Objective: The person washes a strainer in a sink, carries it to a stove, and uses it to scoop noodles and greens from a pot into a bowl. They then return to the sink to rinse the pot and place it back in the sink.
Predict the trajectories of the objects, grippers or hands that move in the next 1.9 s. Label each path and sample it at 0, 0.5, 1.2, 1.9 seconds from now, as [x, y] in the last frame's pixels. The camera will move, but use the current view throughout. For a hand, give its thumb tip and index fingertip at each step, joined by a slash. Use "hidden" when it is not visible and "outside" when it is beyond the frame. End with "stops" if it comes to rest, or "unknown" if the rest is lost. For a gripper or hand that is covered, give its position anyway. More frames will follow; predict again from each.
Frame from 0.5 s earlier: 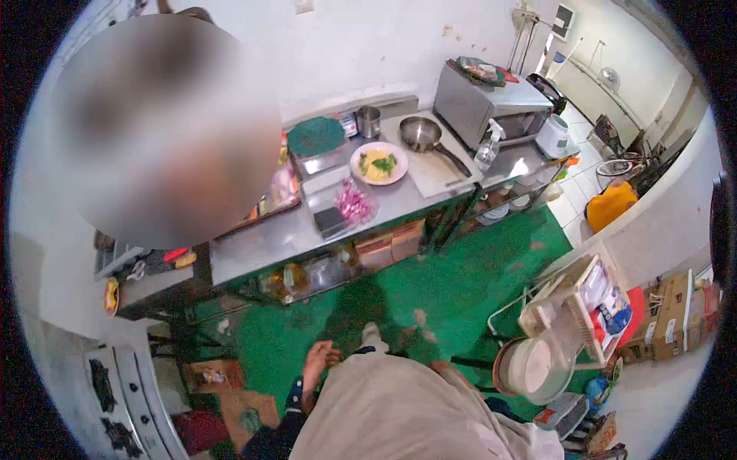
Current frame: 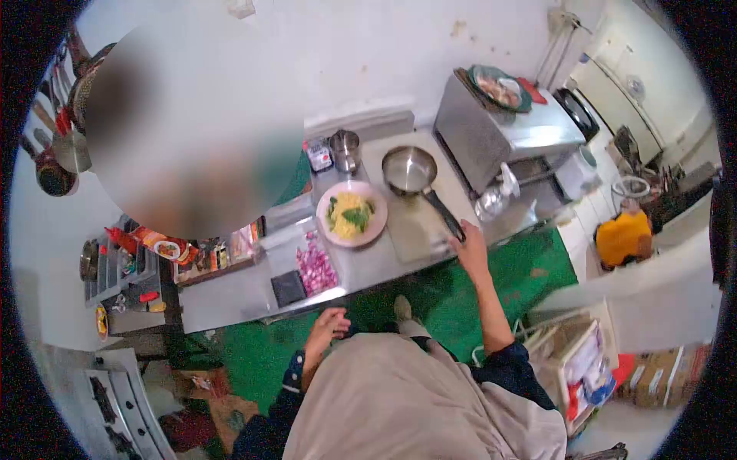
small steel saucepan with black handle: [412, 174] [409, 156] [244, 455] outside
left hand: [339, 314]/[343, 312] [358, 330]/[361, 329] outside outside
right hand: [453, 240]/[464, 226] [447, 221]/[450, 215] [314, 447]/[302, 430] outside

